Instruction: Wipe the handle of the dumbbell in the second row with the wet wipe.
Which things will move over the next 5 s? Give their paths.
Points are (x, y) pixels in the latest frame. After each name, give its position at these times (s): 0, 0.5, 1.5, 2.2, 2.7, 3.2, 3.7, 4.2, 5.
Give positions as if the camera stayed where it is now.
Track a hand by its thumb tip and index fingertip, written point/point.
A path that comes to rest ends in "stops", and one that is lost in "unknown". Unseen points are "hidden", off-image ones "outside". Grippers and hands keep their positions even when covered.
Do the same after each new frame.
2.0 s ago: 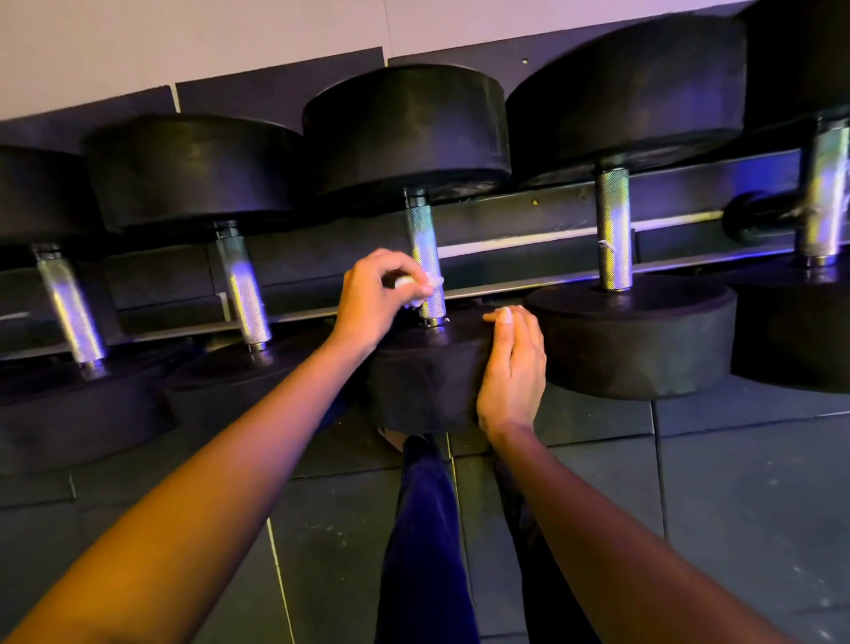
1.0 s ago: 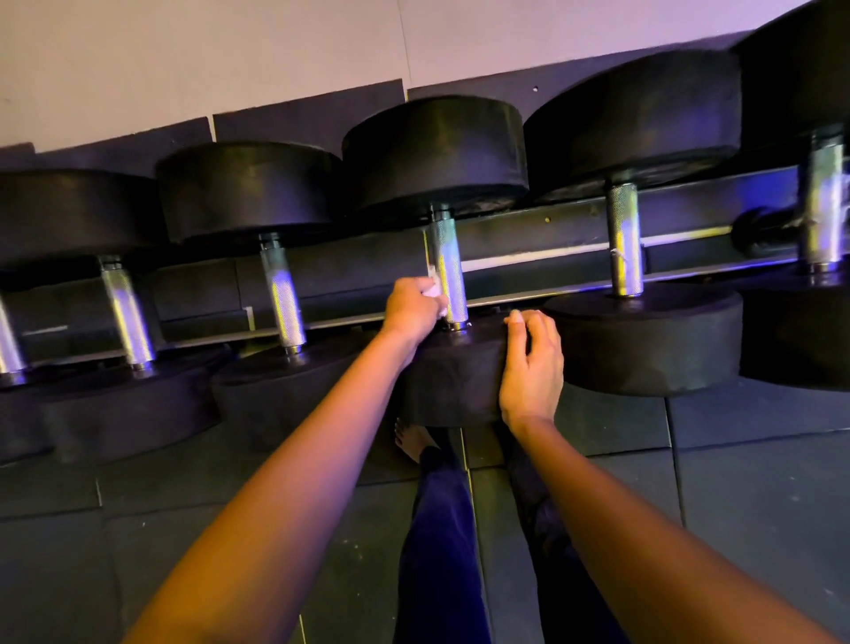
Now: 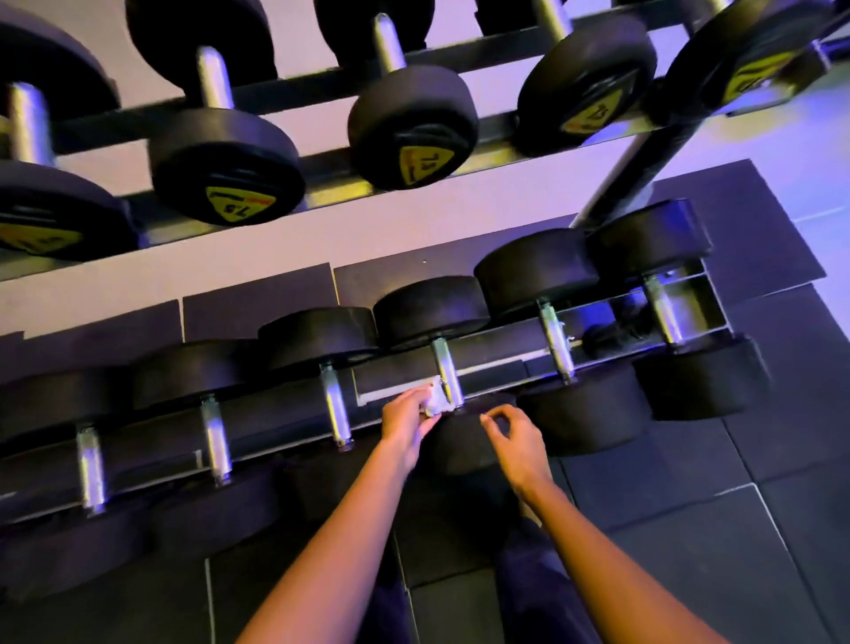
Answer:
white wet wipe: (436, 397) (468, 387) hidden (431, 356) (430, 346) (425, 346) (454, 344) (445, 375) (441, 365)
left hand: (432, 398)/(437, 389) (471, 401)/(468, 408) (434, 412)/(448, 398) (428, 365)/(432, 354) (430, 357)/(423, 347) (431, 354)/(425, 347) (453, 354)/(451, 350) (446, 380)/(441, 370) (437, 377)/(443, 368)
right hand: (484, 417)/(484, 420) (495, 405)/(489, 399) (500, 393)/(492, 399) stops

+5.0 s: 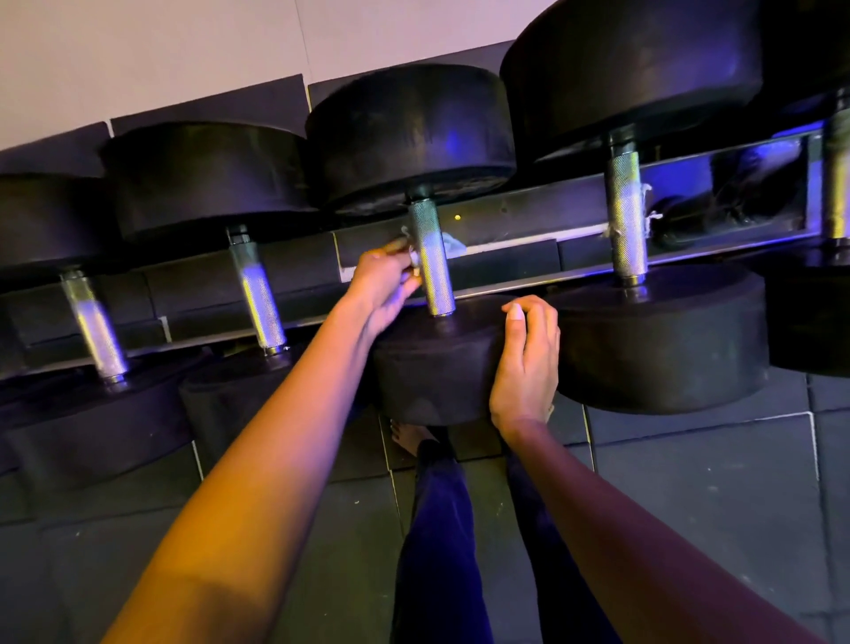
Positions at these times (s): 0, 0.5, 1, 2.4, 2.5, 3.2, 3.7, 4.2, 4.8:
white wet wipe: (428, 247) (439, 253) (450, 260) (418, 278) (416, 280) (420, 251) (450, 273) (424, 252) (418, 267)
left hand: (421, 266)/(430, 253) (457, 282)/(456, 271) (450, 252)/(446, 253) (420, 277)/(414, 261) (416, 282)/(414, 266) (415, 259)/(411, 240) (443, 281)/(459, 272) (421, 253)/(414, 240) (441, 286)/(414, 269)

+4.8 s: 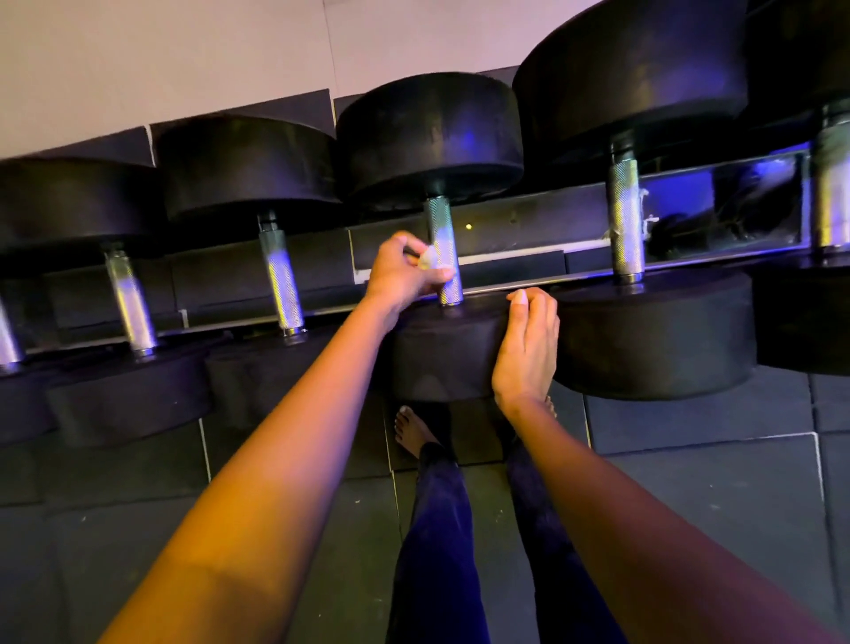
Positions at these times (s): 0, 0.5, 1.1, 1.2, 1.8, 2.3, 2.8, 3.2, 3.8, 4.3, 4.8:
white wet wipe: (430, 259) (498, 265) (689, 264) (684, 261) (653, 278) (634, 274) (604, 274) (598, 206) (596, 186) (595, 169) (653, 213)
left hand: (451, 278)/(427, 260) (510, 281)/(497, 259) (700, 292)/(690, 251) (689, 285)/(683, 246) (652, 276)/(637, 281) (630, 278)/(634, 274) (595, 281)/(616, 263) (598, 218)/(592, 201) (652, 190)/(640, 169) (597, 187)/(600, 174) (656, 216)/(653, 215)
right hand: (522, 295)/(509, 299) (571, 310)/(560, 311) (767, 315)/(738, 315) (766, 309)/(740, 306) (723, 281)/(693, 278) stops

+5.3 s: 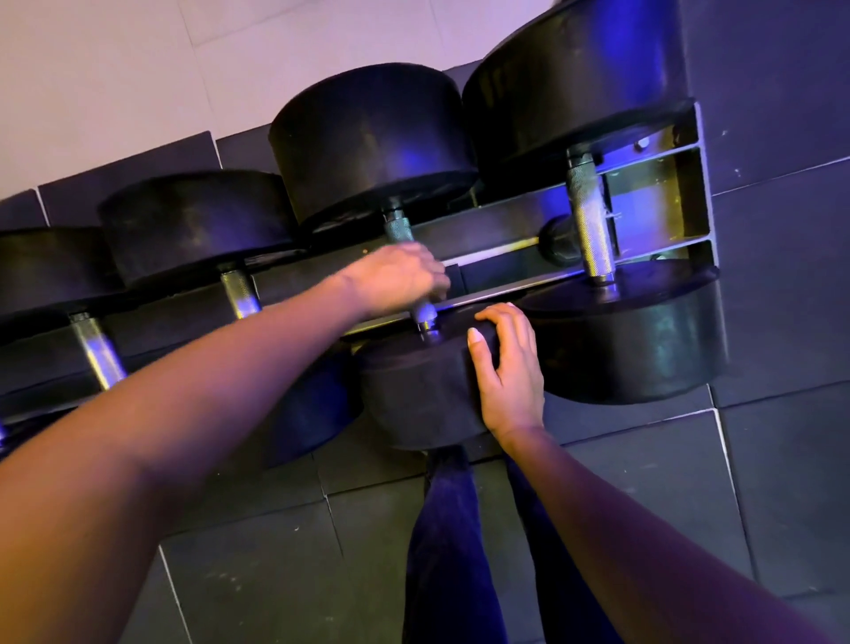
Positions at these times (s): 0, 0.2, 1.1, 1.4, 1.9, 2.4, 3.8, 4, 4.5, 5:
white wet wipe: hidden hidden (360, 296) (391, 266) (401, 300) (397, 295) hidden hidden (404, 260) (402, 299)
left hand: (436, 297)/(427, 299) (452, 305)/(426, 305) (363, 313)/(367, 303) (385, 265)/(384, 263) (404, 295)/(402, 285) (395, 286)/(400, 279) (433, 287)/(421, 290) (436, 310)/(429, 311) (405, 270)/(413, 250) (399, 297)/(399, 288)

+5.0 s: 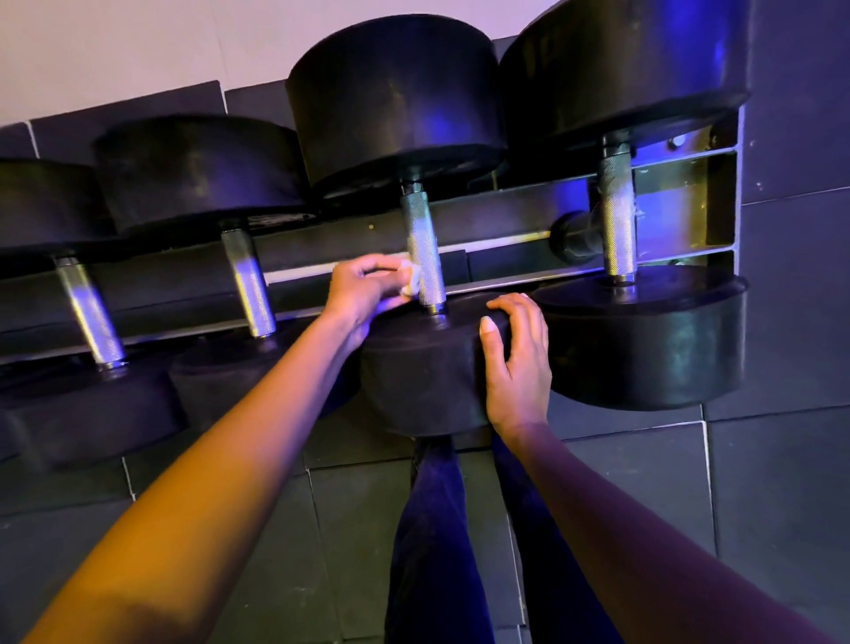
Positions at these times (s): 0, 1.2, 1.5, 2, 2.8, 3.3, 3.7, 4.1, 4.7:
white wet wipe: (412, 279) (525, 274) (636, 252) (618, 259) (598, 267) (634, 162) (571, 164) (625, 154) (638, 198)
left hand: (409, 276)/(410, 267) (523, 281)/(522, 264) (633, 270)/(637, 242) (641, 265)/(629, 267) (592, 283)/(602, 256) (639, 181)/(621, 179) (575, 182)/(596, 178) (615, 175)/(604, 171) (630, 222)/(633, 221)
right hand: (491, 317)/(488, 308) (609, 324)/(599, 320) (697, 321)/(700, 300) (710, 288)/(684, 279) stops

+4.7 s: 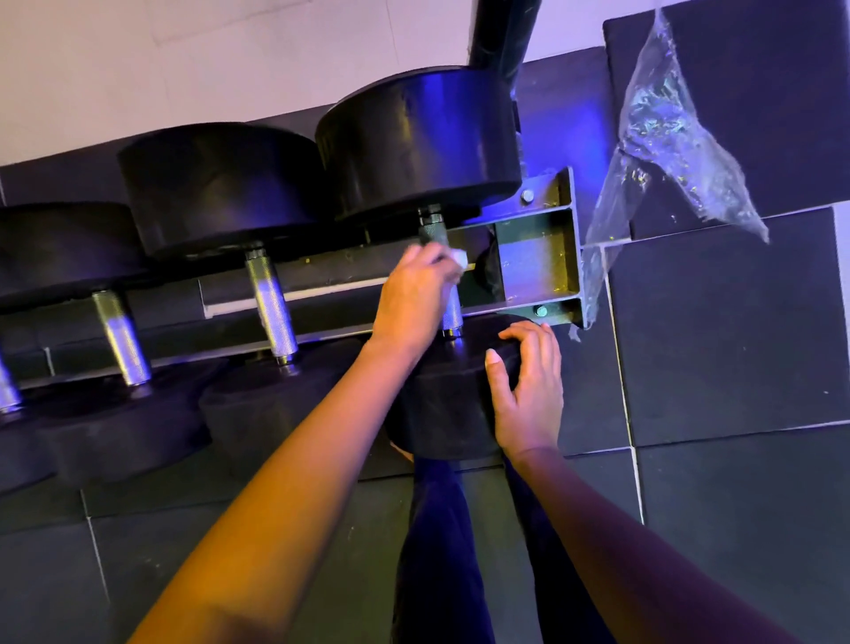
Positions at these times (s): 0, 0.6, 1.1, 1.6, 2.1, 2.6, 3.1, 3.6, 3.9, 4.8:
white wet wipe: (457, 259) (418, 253) (423, 291) (418, 266) hidden hidden hidden (436, 255) (420, 256) (425, 288)
left hand: (451, 281)/(456, 280) (418, 260)/(414, 248) (425, 298)/(428, 283) (420, 240)/(427, 239) (476, 287)/(464, 279) (473, 278)/(447, 283) (442, 296)/(466, 271) (431, 261)/(431, 246) (420, 270)/(416, 259) (426, 292)/(425, 286)

